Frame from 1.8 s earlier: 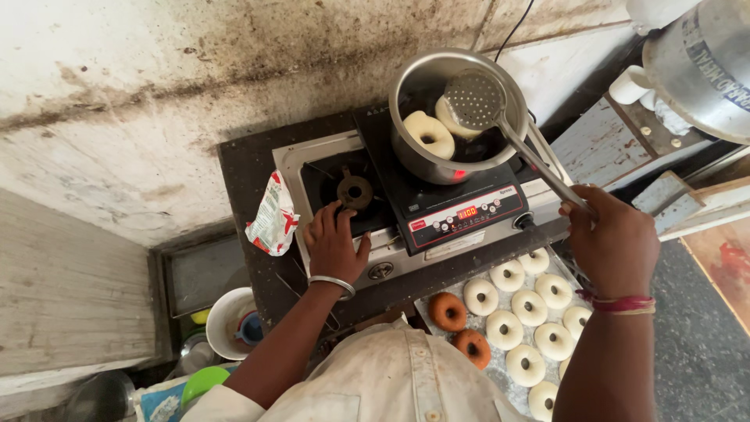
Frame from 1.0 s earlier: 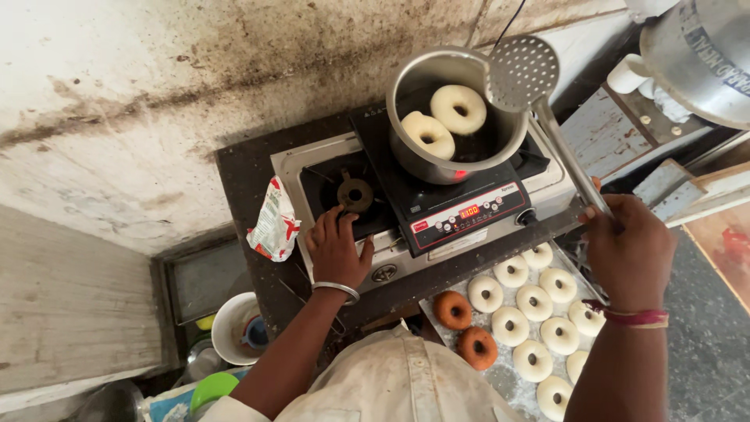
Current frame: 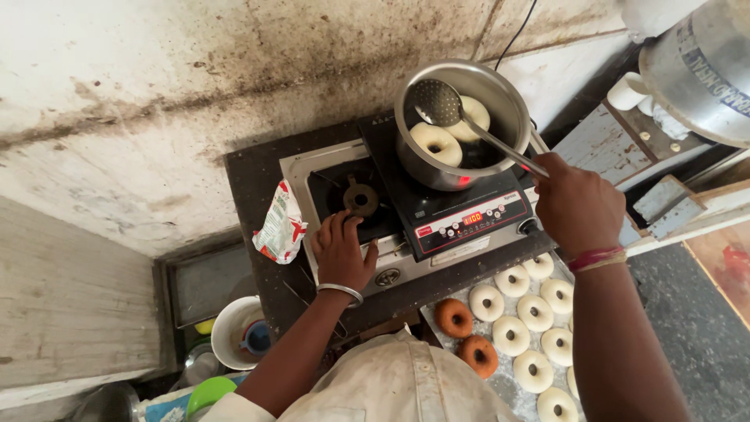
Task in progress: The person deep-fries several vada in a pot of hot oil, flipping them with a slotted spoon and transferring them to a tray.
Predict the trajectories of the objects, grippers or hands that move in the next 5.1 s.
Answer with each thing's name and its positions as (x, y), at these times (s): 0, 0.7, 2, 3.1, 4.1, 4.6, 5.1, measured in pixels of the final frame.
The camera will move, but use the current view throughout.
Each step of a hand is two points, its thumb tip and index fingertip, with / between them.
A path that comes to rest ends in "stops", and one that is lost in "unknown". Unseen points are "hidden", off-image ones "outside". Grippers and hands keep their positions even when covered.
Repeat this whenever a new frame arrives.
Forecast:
long-handled steel slotted spoon: (484, 135) (514, 145) (496, 127) (516, 149) (506, 112) (491, 89) (504, 89)
right hand: (540, 179)/(537, 165) (580, 206)/(586, 179) (554, 176)/(552, 163) (616, 206)/(609, 188) (605, 134)/(581, 124) (576, 69)/(610, 77) (601, 54)/(594, 53)

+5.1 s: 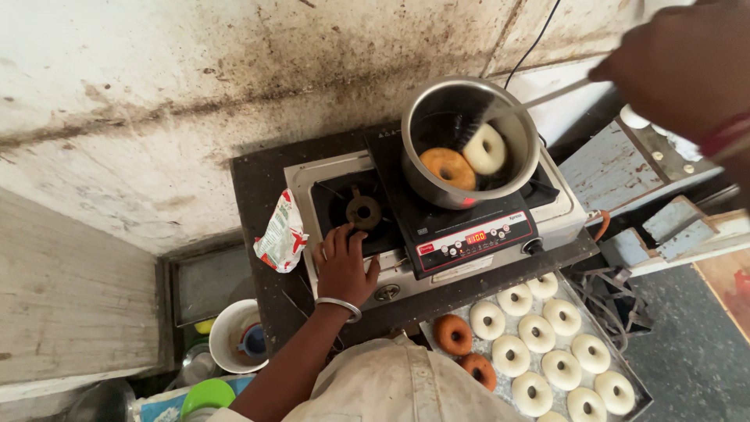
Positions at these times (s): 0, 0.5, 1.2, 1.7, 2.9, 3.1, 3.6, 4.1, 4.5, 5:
long-handled steel slotted spoon: (516, 109) (578, 117) (548, 158) (521, 178) (509, 172) (526, 175) (500, 190) (507, 170) (487, 183) (497, 187)
ring-shaped vada: (446, 170) (446, 170) (446, 170) (446, 170) (446, 170) (446, 170) (436, 159) (434, 156) (438, 160) (434, 152)
ring-shaped vada: (484, 148) (499, 162) (481, 149) (484, 147) (476, 139) (481, 140) (476, 139) (478, 142) (485, 148) (485, 148)
right hand: (617, 79)/(610, 77) (698, 112)/(674, 107) (611, 236)/(602, 213) (596, 234)/(586, 219) (577, 235)/(569, 218) (610, 247)/(608, 227) (591, 243)/(572, 225) (580, 231)/(577, 213) (555, 238)/(547, 222) (588, 248)/(584, 230)

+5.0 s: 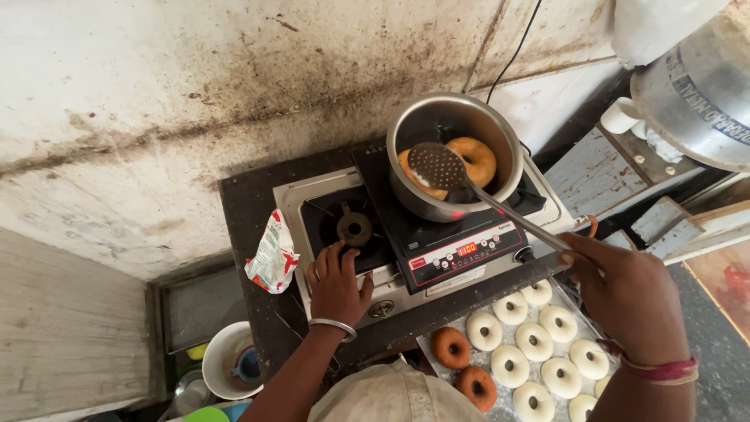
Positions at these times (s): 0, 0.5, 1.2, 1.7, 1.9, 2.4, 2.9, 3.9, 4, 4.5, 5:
long-handled steel slotted spoon: (484, 197) (477, 192) (478, 198) (474, 196) (473, 197) (524, 204) (517, 199) (519, 184) (515, 186) (516, 176) (508, 183)
right hand: (574, 254)/(569, 237) (551, 246)/(547, 231) (541, 256)/(539, 238) (544, 264)/(531, 237) (540, 268)/(533, 249) (557, 273)/(551, 240) (594, 268)/(583, 229) (569, 251)/(555, 219) (567, 249)/(550, 217) (559, 245)/(553, 216) (550, 253)/(546, 224)

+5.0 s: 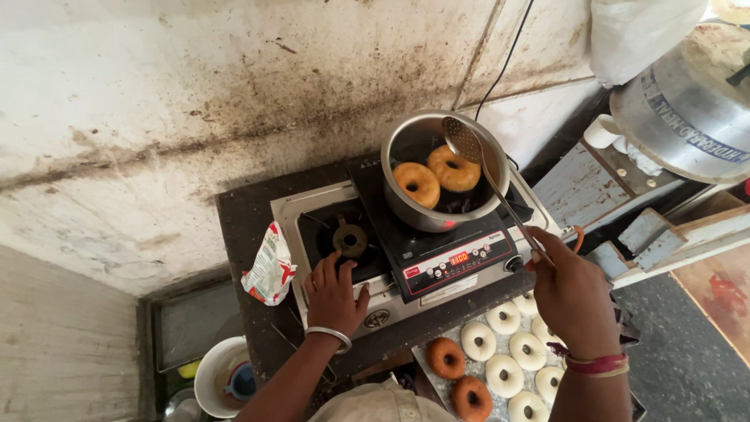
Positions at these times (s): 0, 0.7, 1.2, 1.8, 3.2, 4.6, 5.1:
long-handled steel slotted spoon: (496, 190) (497, 192) (499, 186) (498, 199) (477, 204) (483, 201) (478, 208)
right hand: (538, 256)/(533, 229) (541, 252)/(526, 219) (541, 246)/(533, 219) (549, 263)/(531, 228) (559, 279)/(542, 241) (549, 272)/(534, 238) (541, 277)/(527, 245)

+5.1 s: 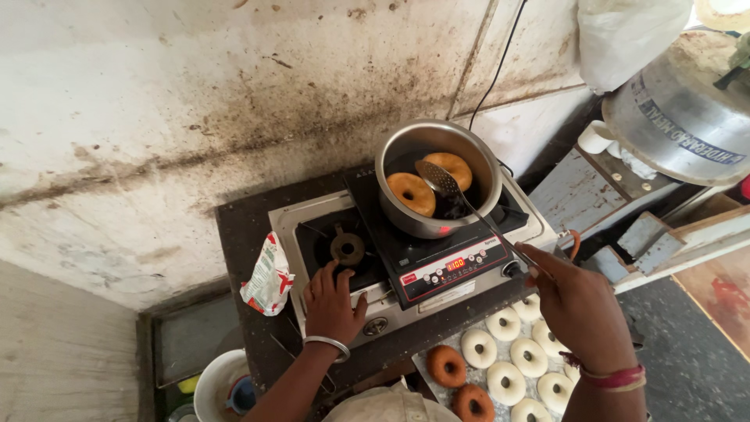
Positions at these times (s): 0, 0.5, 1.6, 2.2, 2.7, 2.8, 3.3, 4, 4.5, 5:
long-handled steel slotted spoon: (473, 211) (491, 217) (471, 214) (471, 210) (469, 210) (474, 208) (493, 194) (510, 199) stops
right hand: (538, 277)/(523, 246) (578, 291)/(558, 260) (544, 237)/(543, 232) (542, 230)/(546, 231) (542, 241)/(542, 233) (546, 248)/(548, 243) (552, 248)/(556, 234) (567, 250)/(571, 230) (565, 251)/(570, 243) (567, 249)/(567, 234)

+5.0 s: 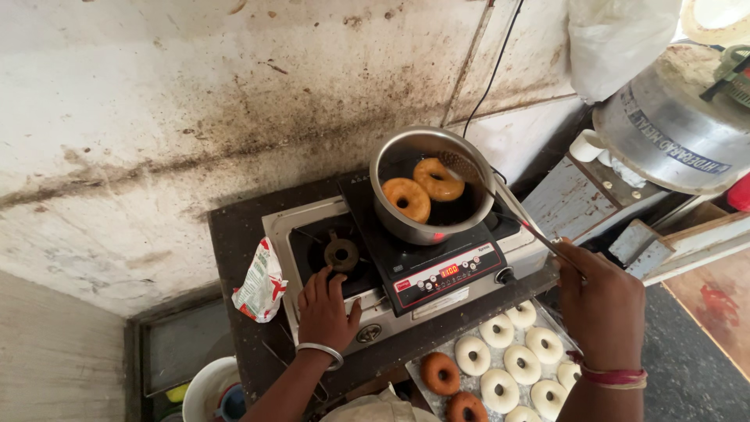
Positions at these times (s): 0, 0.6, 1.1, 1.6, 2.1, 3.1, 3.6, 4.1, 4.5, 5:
long-handled steel slotted spoon: (502, 206) (494, 206) (497, 201) (455, 201) (451, 212) (465, 198) (451, 200) (461, 215) (458, 223) (460, 226)
right hand: (561, 257)/(561, 242) (546, 255)/(549, 242) (559, 260)/(558, 242) (514, 253)/(512, 240) (516, 258)/(507, 242) (527, 261)/(525, 244) (503, 258)/(499, 241) (521, 265)/(513, 252) (513, 271)/(508, 250) (519, 269)/(505, 254)

